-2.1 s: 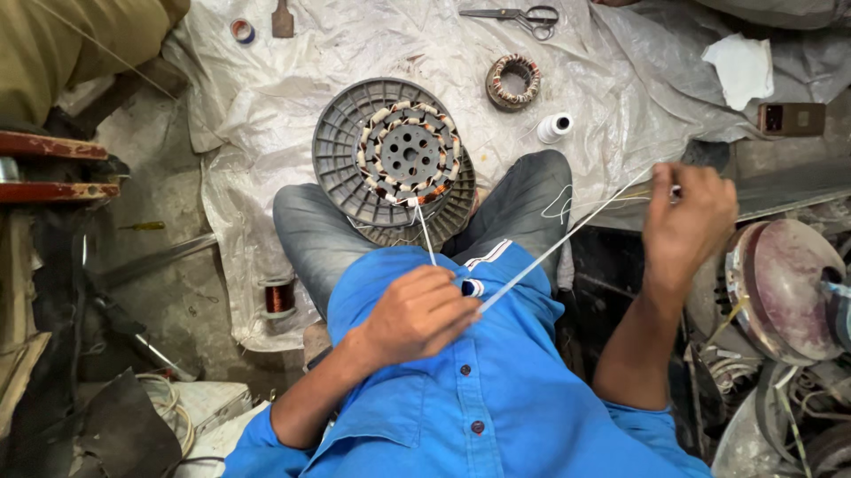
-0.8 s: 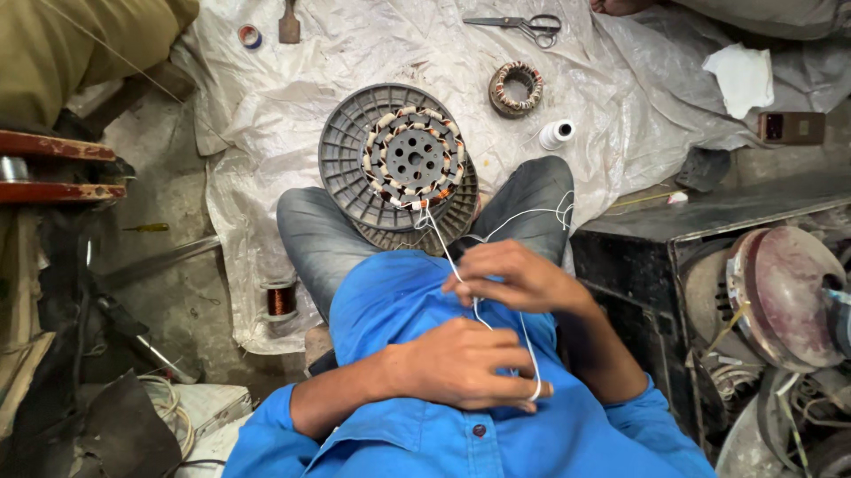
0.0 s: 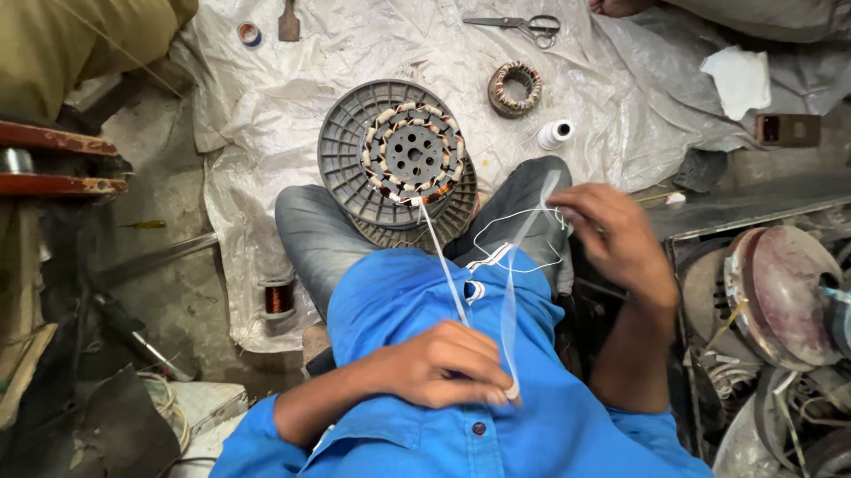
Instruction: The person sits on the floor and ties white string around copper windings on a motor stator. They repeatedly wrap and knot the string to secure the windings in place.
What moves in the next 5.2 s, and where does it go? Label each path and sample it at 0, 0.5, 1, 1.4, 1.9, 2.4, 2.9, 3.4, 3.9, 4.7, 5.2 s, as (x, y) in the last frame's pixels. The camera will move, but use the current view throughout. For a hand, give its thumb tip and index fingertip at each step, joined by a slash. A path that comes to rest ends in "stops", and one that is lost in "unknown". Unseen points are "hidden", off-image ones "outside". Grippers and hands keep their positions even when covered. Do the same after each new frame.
white string: (508, 319) (455, 253) (472, 269) (456, 284) (453, 273) (439, 248) (433, 246) (432, 232) (426, 235) (481, 248) (476, 250)
left hand: (500, 403)/(507, 394) (482, 324)/(475, 303) (479, 313)/(493, 301) (417, 224)/(425, 199) (423, 221)/(420, 203) (432, 228)/(432, 209) (429, 229)/(432, 213) (424, 222)/(424, 204) (404, 220)/(411, 207) (442, 280)/(451, 266) (446, 277)/(448, 262)
right hand: (563, 213)/(552, 198) (484, 293)/(469, 281) (454, 231)/(446, 223) (434, 242)/(426, 238) (436, 254)/(427, 248) (439, 272)/(431, 263) (428, 277)/(426, 263) (431, 268)/(431, 268) (427, 278)/(432, 272) (535, 156)/(538, 151) (527, 163)/(529, 159)

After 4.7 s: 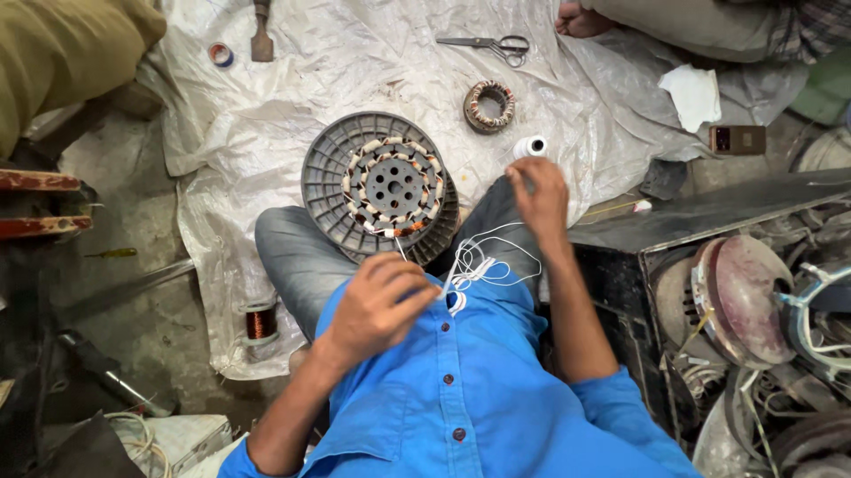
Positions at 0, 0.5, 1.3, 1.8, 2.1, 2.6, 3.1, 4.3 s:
white string: (463, 266) (458, 269) (430, 297) (422, 291) (418, 292) (419, 294) (420, 295) (405, 265)
left hand: (426, 300)/(434, 286) (430, 297)/(431, 282) (395, 257)/(393, 249) (381, 254)/(376, 254) (381, 258)/(376, 257) (383, 258)/(378, 255) (389, 249)/(379, 244) (396, 283)/(392, 266)
right hand: (509, 173)/(513, 169) (503, 180)/(504, 175) (426, 261)/(429, 250) (423, 210)/(423, 206) (419, 211)/(421, 206) (417, 210)/(417, 204) (398, 210)/(397, 202) (422, 287)/(412, 282)

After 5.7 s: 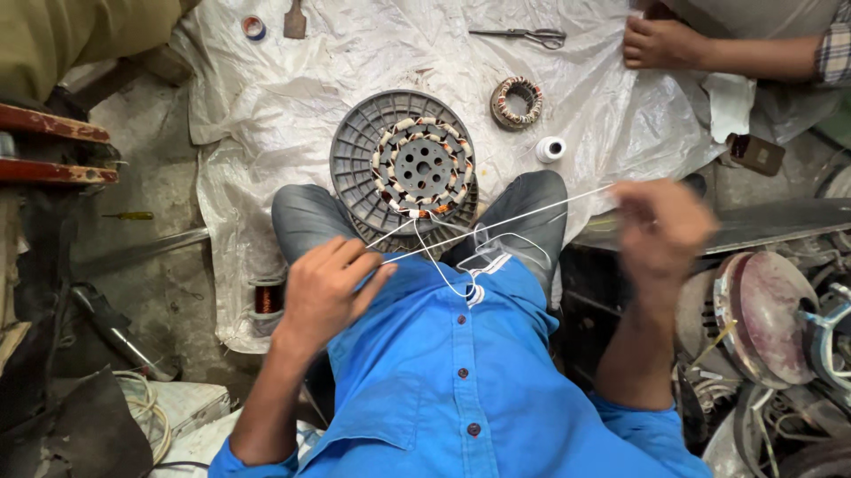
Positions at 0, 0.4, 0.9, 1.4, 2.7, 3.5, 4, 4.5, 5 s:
white string: (459, 238) (446, 274) (463, 257) (423, 243) (436, 243) (499, 230) (434, 271) (468, 260) (413, 228)
left hand: (394, 269)/(377, 265) (427, 312)/(418, 300) (407, 293)/(397, 282) (425, 315)/(414, 305) (410, 271)/(406, 261) (394, 265)/(390, 257) (412, 293)/(406, 283) (388, 286)/(380, 276) (417, 286)/(417, 272)
right hand: (628, 188)/(625, 195) (505, 268)/(500, 231) (686, 163)/(676, 161) (439, 326)/(437, 303) (456, 230)/(455, 195) (654, 197)/(650, 182) (482, 289)/(476, 241) (693, 220)/(689, 218) (444, 212)/(428, 190)

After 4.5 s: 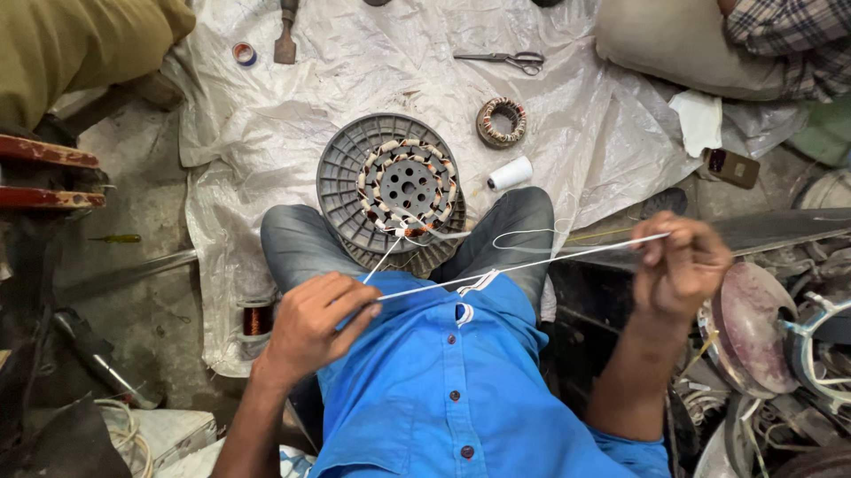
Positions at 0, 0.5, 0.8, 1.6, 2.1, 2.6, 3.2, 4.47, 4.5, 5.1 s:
white string: (459, 280) (403, 249) (401, 246) (409, 241) (429, 242) (411, 230) (424, 216) (431, 233) stops
left hand: (380, 307)/(372, 297) (409, 307)/(408, 293) (402, 297)/(400, 287) (404, 285)/(402, 273) (377, 273)/(376, 265) (381, 267)/(380, 252) (416, 233)/(412, 217) (430, 256)/(429, 242) (430, 256)/(429, 242) (429, 253)/(420, 248)
right hand: (673, 237)/(670, 235) (433, 233)/(417, 213) (431, 227)/(401, 211) (421, 219)/(414, 211) (501, 200)/(498, 193) (427, 230)/(429, 217) (430, 232)/(432, 219) (439, 251)/(443, 243) (439, 251)/(443, 243) (439, 252)/(437, 253)

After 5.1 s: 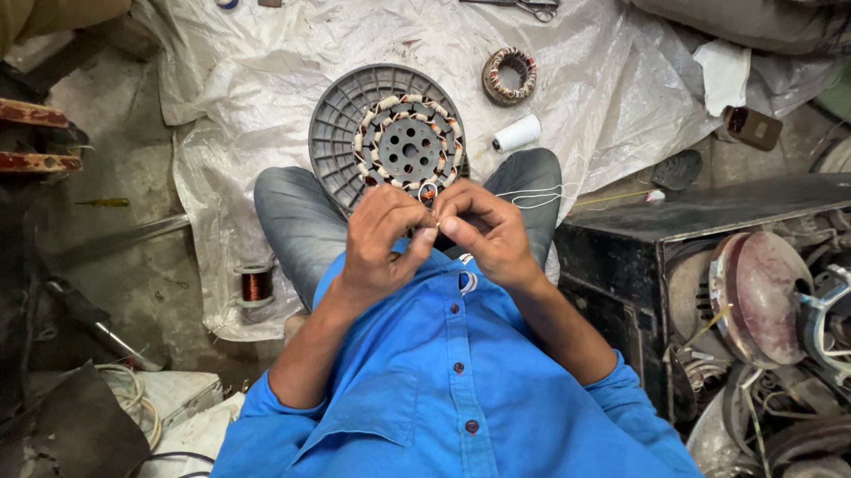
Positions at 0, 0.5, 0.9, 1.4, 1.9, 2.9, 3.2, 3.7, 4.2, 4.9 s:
white string: (432, 210) (438, 222) (439, 223) (437, 225) (431, 230) (429, 222) (423, 222) (429, 220) (439, 223) (441, 222)
left hand: (435, 227)/(425, 222) (434, 238)/(424, 220) (435, 233)/(424, 225) (429, 232)/(421, 222) (427, 237)/(417, 229) (419, 234)/(413, 230) (410, 230)/(403, 226) (422, 232)/(416, 225) (435, 235)/(425, 231) (439, 237)/(430, 230)
right hand: (445, 225)/(443, 227) (458, 227)/(456, 229) (458, 226)/(456, 228) (435, 240)/(435, 228) (441, 241)/(441, 242) (430, 235)/(439, 234) (432, 242)/(448, 226) (433, 232)/(440, 224) (460, 224)/(459, 223) (448, 234)/(455, 225)

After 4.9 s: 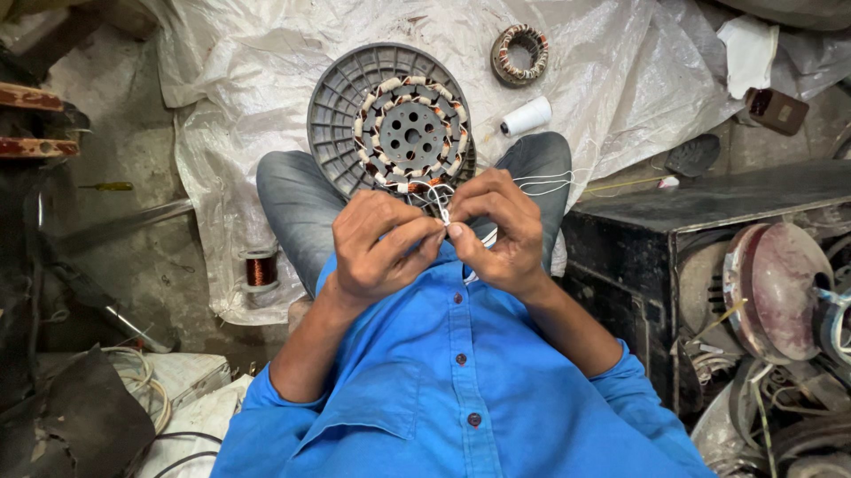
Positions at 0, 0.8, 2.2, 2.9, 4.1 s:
white string: (444, 214) (431, 224) (441, 212) (453, 175) (519, 262)
left hand: (442, 229)/(433, 223) (403, 225)/(394, 222) (429, 221)/(426, 207) (396, 219)/(390, 206) (466, 322)/(462, 295)
right hand: (452, 226)/(459, 217) (461, 230)/(466, 230) (432, 250)/(432, 197) (584, 87)/(572, 81) (694, 146)/(691, 142)

